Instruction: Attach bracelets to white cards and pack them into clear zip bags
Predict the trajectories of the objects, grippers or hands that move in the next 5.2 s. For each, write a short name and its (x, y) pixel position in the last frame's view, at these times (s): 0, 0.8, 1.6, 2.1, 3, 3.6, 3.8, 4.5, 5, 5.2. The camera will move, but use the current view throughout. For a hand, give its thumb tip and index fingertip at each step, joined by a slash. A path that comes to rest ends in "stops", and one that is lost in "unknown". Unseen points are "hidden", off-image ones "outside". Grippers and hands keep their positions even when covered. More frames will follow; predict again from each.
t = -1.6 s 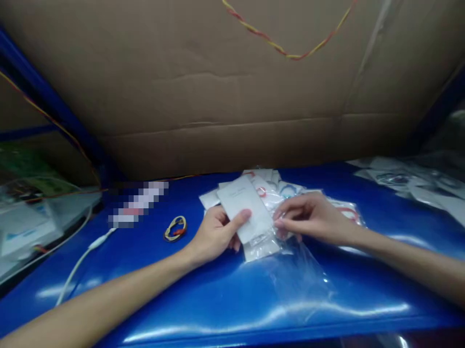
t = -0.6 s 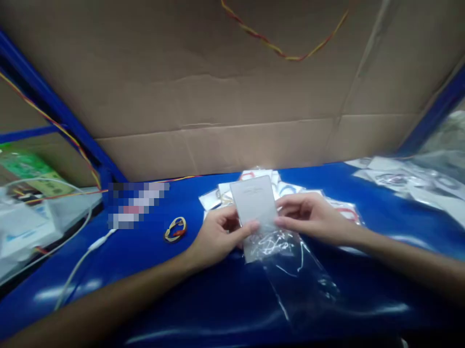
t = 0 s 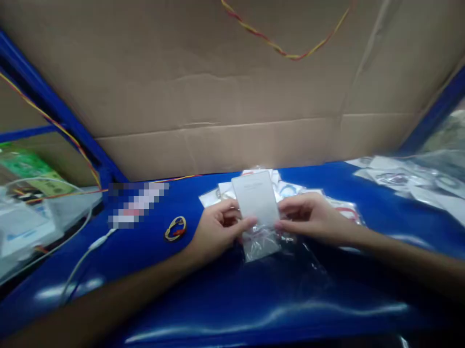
white bracelet card: (256, 201) (259, 202) (256, 201) (258, 202) (264, 213) (261, 206) (260, 204) (261, 210) (262, 217) (263, 218)
clear zip bag: (291, 269) (286, 270) (288, 254) (291, 257) (294, 271) (294, 258) (294, 258) (292, 258) (295, 263) (297, 267)
left hand: (260, 220)/(255, 210) (258, 219)/(247, 212) (249, 205)/(243, 225) (248, 206)/(242, 226) (258, 216)/(245, 234) (253, 209)/(244, 228) (253, 208)/(246, 227) (254, 213)/(247, 235) (255, 215)/(246, 237) (257, 217)/(246, 239)
right hand: (275, 233)/(263, 221) (276, 238)/(262, 221) (276, 230)/(271, 225) (275, 229)/(277, 226) (280, 241)/(277, 240) (278, 238)/(269, 229) (277, 235)/(267, 224) (275, 232)/(262, 207) (278, 241)/(269, 232) (278, 241)/(273, 234)

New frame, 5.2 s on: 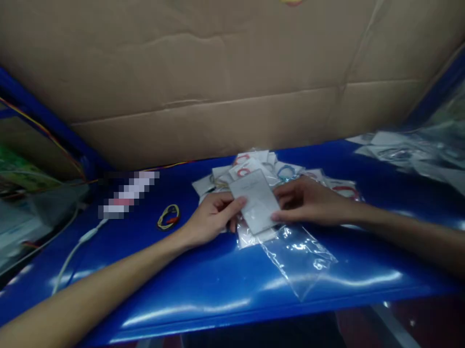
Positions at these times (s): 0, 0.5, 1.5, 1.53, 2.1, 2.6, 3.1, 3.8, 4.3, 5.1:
clear zip bag: (292, 248) (292, 257) (298, 261) (298, 261) (297, 257) stops
left hand: (250, 200)/(239, 223) (250, 204)/(239, 228) (252, 208)/(238, 231) (252, 208)/(238, 231) (251, 207)/(238, 231) (252, 207)/(238, 231) (252, 209)/(238, 231) stops
right hand: (273, 224)/(268, 217) (275, 230)/(268, 226) (281, 233)/(276, 229) (281, 233)/(276, 229) (279, 231)/(270, 225) stops

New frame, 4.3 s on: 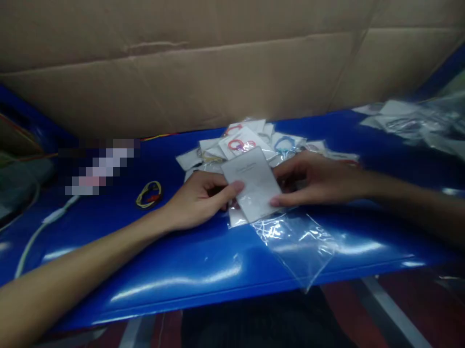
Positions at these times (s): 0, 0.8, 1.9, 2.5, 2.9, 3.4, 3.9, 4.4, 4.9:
white bracelet card: (254, 184) (253, 184) (248, 176) (259, 185) (262, 187) (274, 197) (276, 199) (276, 202) (275, 204)
clear zip bag: (291, 237) (291, 235) (293, 216) (289, 213) (287, 209) (285, 211) (288, 212) (288, 216) (287, 216)
left hand: (245, 186)/(228, 210) (244, 188)/(230, 212) (238, 174)/(236, 209) (235, 172)/(241, 190) (240, 177)/(245, 180) (244, 180)/(243, 200) (242, 179)/(241, 203) (237, 183)/(238, 205) (239, 186)/(235, 207)
right hand: (274, 209)/(264, 203) (275, 209)/(266, 205) (266, 193)/(257, 191) (267, 183)/(249, 149) (266, 179)/(248, 143) (268, 178)/(263, 157) (266, 179)/(252, 156) (269, 176)/(251, 154) (266, 179)/(250, 162)

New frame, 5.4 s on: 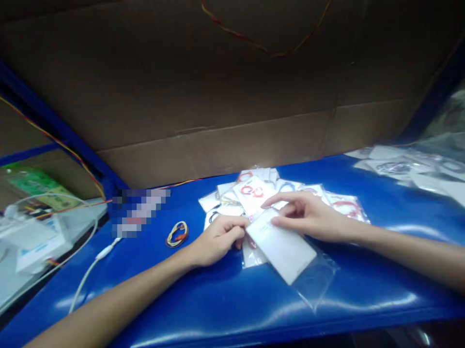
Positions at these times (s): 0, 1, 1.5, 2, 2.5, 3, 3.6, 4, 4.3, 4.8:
white bracelet card: (281, 245) (285, 259) (281, 257) (283, 258) (281, 250) (274, 230) (276, 232) (282, 241) (284, 243) (279, 245)
clear zip bag: (291, 255) (295, 270) (291, 270) (292, 270) (290, 263) (283, 241) (282, 239) (285, 245) (286, 245) (279, 245)
left hand: (243, 234)/(249, 247) (250, 233)/(256, 244) (254, 226)/(257, 237) (251, 231)/(259, 238) (256, 228)/(258, 234) (251, 217)/(252, 208) (251, 218)/(251, 213) (253, 221)/(255, 223) (252, 219)/(252, 219) (254, 224)/(254, 217)
right hand: (271, 222)/(262, 212) (275, 236)/(263, 225) (273, 233)/(266, 224) (271, 232)/(265, 223) (270, 224)/(264, 214) (270, 223)/(260, 205) (271, 223)/(258, 198) (270, 225)/(258, 207) (271, 223)/(260, 206) (271, 217)/(277, 213)

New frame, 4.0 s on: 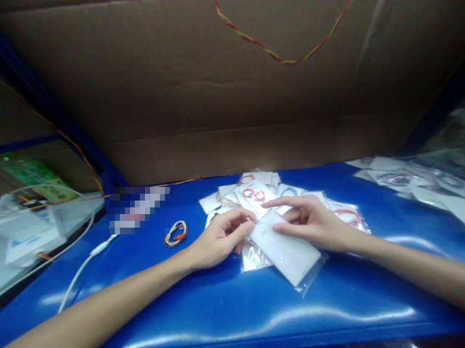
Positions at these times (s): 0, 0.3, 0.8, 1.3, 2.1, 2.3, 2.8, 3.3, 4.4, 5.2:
white bracelet card: (285, 246) (287, 248) (282, 250) (268, 247) (262, 241) (262, 240) (262, 240) (265, 239) (242, 208) (241, 211)
clear zip bag: (288, 250) (289, 251) (282, 250) (268, 246) (263, 241) (262, 240) (262, 240) (265, 239) (242, 208) (241, 211)
left hand: (256, 224)/(258, 226) (255, 222)/(255, 222) (257, 227)/(256, 220) (257, 224)/(250, 236) (248, 219)/(244, 203) (251, 219)/(252, 199) (254, 217)/(250, 214) (255, 214)/(250, 211) (250, 209)/(253, 179) (251, 216)/(242, 191)
right hand: (274, 229)/(261, 210) (275, 227)/(263, 209) (275, 221)/(281, 218) (274, 227)/(263, 218) (281, 222)/(271, 200) (277, 220)/(266, 197) (273, 218)/(270, 215) (272, 216)/(268, 216) unknown

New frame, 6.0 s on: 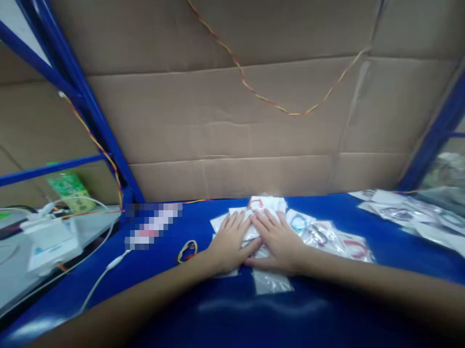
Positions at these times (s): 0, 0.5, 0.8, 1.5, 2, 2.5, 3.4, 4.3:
left hand: (263, 242)/(257, 217) (263, 242)/(256, 217) (262, 243)/(255, 217) (261, 242)/(255, 217) (262, 242)/(255, 217) (262, 242)/(256, 217) (261, 242)/(255, 217) (248, 232)/(248, 219)
right hand: (246, 264)/(249, 217) (245, 265)/(249, 218) (244, 264)/(249, 218) (245, 265)/(249, 218) (245, 265)/(249, 217) (245, 264)/(249, 218) (244, 265)/(248, 218) (258, 245)/(256, 221)

